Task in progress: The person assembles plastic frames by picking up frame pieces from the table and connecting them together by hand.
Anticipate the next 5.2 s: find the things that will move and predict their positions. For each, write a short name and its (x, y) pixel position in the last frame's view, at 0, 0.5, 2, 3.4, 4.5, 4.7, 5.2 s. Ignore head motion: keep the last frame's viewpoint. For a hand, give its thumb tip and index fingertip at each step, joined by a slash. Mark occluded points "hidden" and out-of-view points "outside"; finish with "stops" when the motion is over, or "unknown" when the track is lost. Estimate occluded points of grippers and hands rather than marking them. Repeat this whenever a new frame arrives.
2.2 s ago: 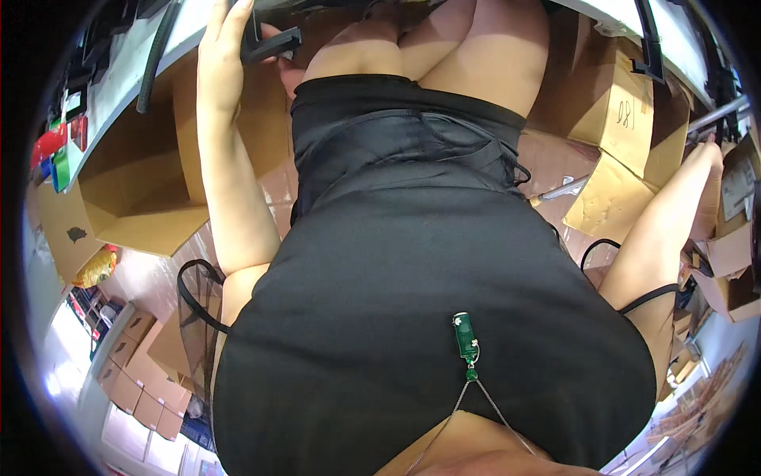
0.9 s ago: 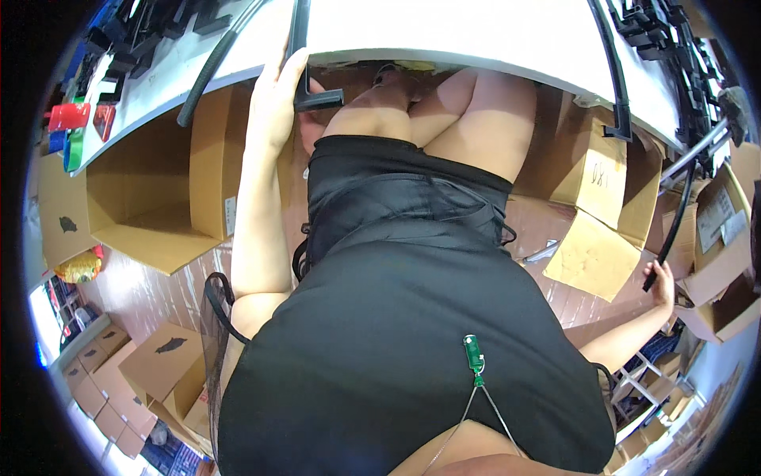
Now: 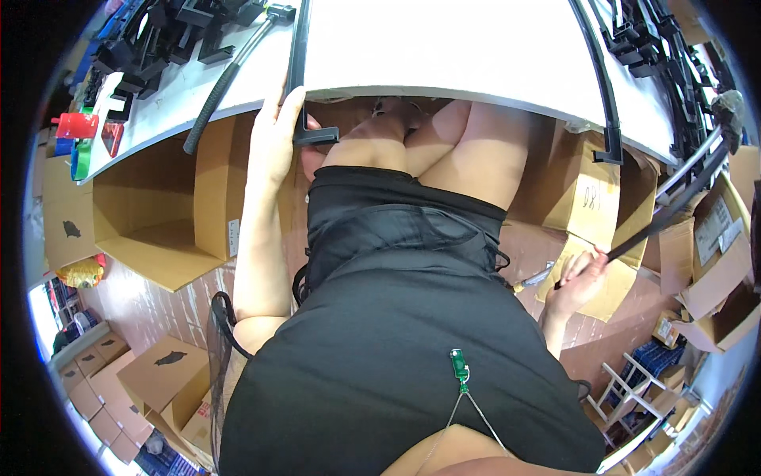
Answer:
black plastic frame: (298, 59) (294, 67) (290, 71) (291, 67) outside outside outside
long black plastic bar: (660, 220) (425, 158) (429, 171) (437, 150) (477, 131) (464, 130) (501, 133)
left hand: (300, 92)/(289, 70) (300, 100)/(301, 98) (302, 95)/(287, 71) (307, 98)/(301, 98) (273, 87)/(267, 64) (281, 81)/(275, 58) (276, 83)/(268, 61)
right hand: (604, 260)/(595, 248) (512, 225)/(506, 202) (524, 224)/(516, 192) (550, 176)/(542, 149) (537, 155)/(548, 124) (639, 131)/(651, 121) (617, 131)/(612, 113)

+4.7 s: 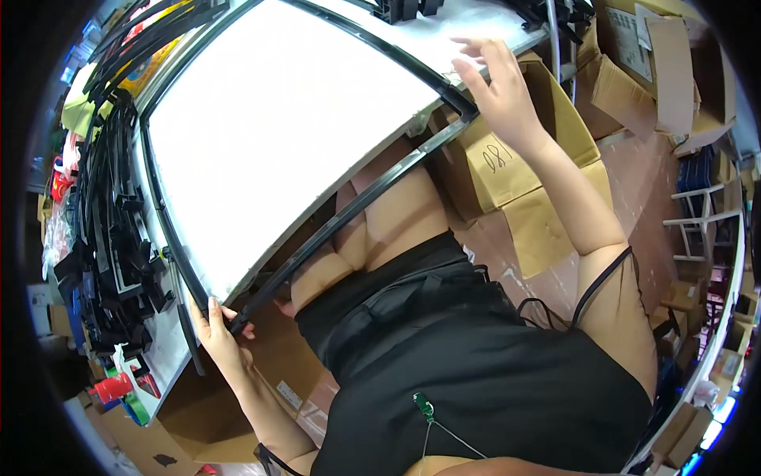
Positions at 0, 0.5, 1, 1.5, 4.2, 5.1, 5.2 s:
black plastic frame: (158, 202) (159, 182) (157, 190) (141, 223) (114, 214) (55, 239) (55, 247)
long black plastic bar: (351, 211) (360, 203) (356, 205) (352, 244) hidden hidden hidden
hammer with black grip: (182, 309) (182, 309) (182, 309) (182, 309) (183, 289) hidden hidden
left hand: (210, 300)/(196, 284) (208, 303)/(194, 289) (208, 303)/(193, 289) (206, 328)/(186, 311) (194, 314)/(184, 319) unknown
right hand: (451, 71)/(457, 44) (448, 85)/(435, 72) (448, 84)/(437, 76) (462, 107)/(447, 106) unknown

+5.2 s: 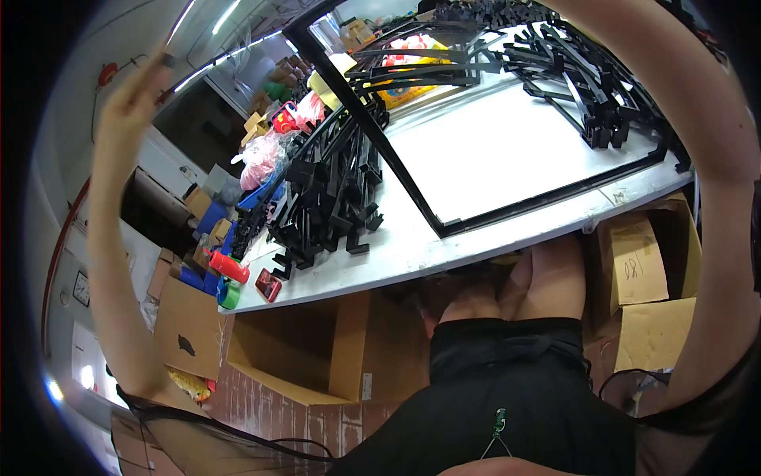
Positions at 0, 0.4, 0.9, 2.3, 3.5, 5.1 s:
black plastic frame: (380, 140) (380, 144) (386, 136) (442, 164) (530, 216) (514, 205)
hammer with black grip: (164, 57) (112, 59) (197, 54) hidden hidden hidden
left hand: (161, 72)/(162, 44) (136, 76)/(137, 59) (165, 78)/(172, 56) (225, 86)/(217, 56) unknown
right hand: outside outside outside outside (619, 42)/(617, 54) (630, 18)/(622, 27)

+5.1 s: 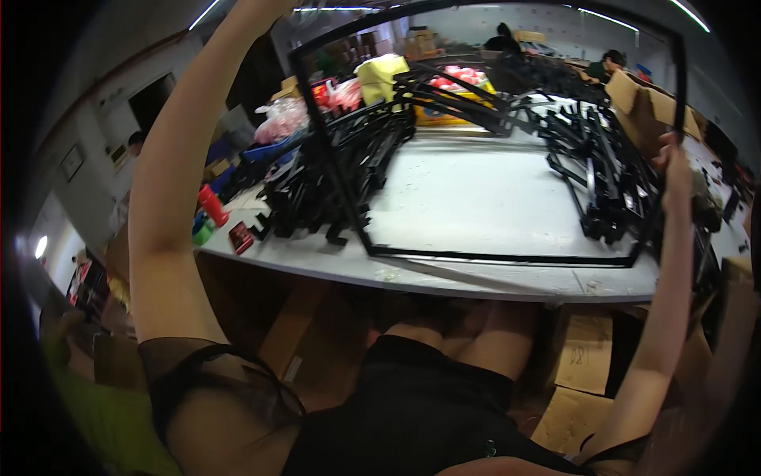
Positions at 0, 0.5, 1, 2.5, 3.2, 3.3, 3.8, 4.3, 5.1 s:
black plastic frame: (493, 257) (475, 212) (453, 165) (397, 94) (401, 103) (411, 101) (427, 167) (381, 109) (361, 115)
hammer with black grip: hidden (250, 60) (226, 33) outside hidden outside outside outside outside
left hand: outside (253, 59)/(255, 45) (232, 40)/(232, 24) outside outside outside outside unknown

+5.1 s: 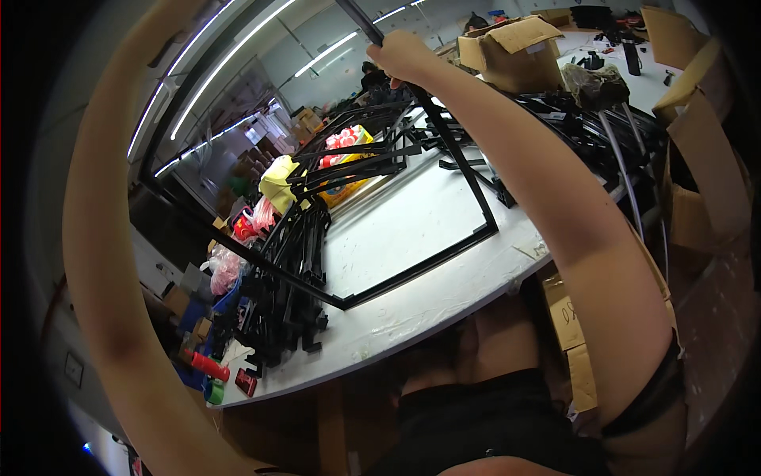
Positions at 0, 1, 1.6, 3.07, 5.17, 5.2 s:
black plastic frame: (250, 258) (239, 263) (246, 260) (401, 283) (449, 291) (451, 290)
hammer with black grip: (167, 45) (146, 14) (144, 13) (123, 226) (342, 9) (347, 9)
left hand: outside (160, 2)/outside (156, 6)/(159, 3) (123, 228)/(119, 215) (343, 17)/(342, 5) (362, 5)/outside
right hand: (365, 49)/(379, 66) (360, 55)/(377, 70) (366, 58)/(376, 70) (249, 57)/(255, 35) (502, 101)/(504, 106) (499, 101)/(500, 107)

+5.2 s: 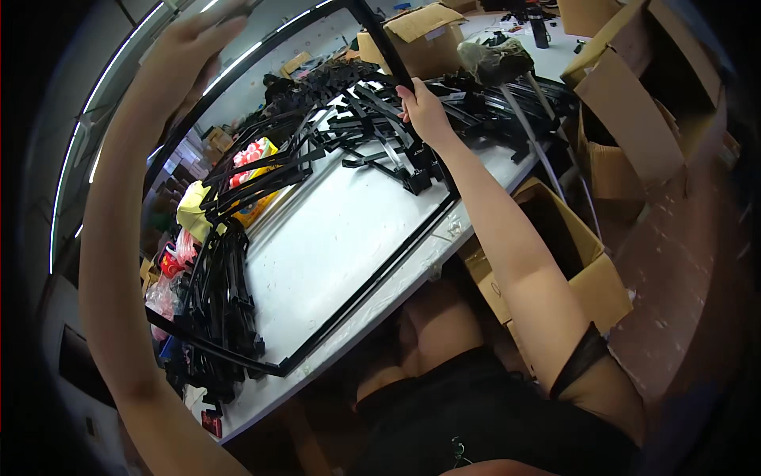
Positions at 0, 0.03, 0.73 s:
hammer with black grip: (232, 18) (238, 17) (205, 41)
left hand: (230, 26)/(233, 14) (250, 11)/(253, 5) (219, 53)/(221, 31)

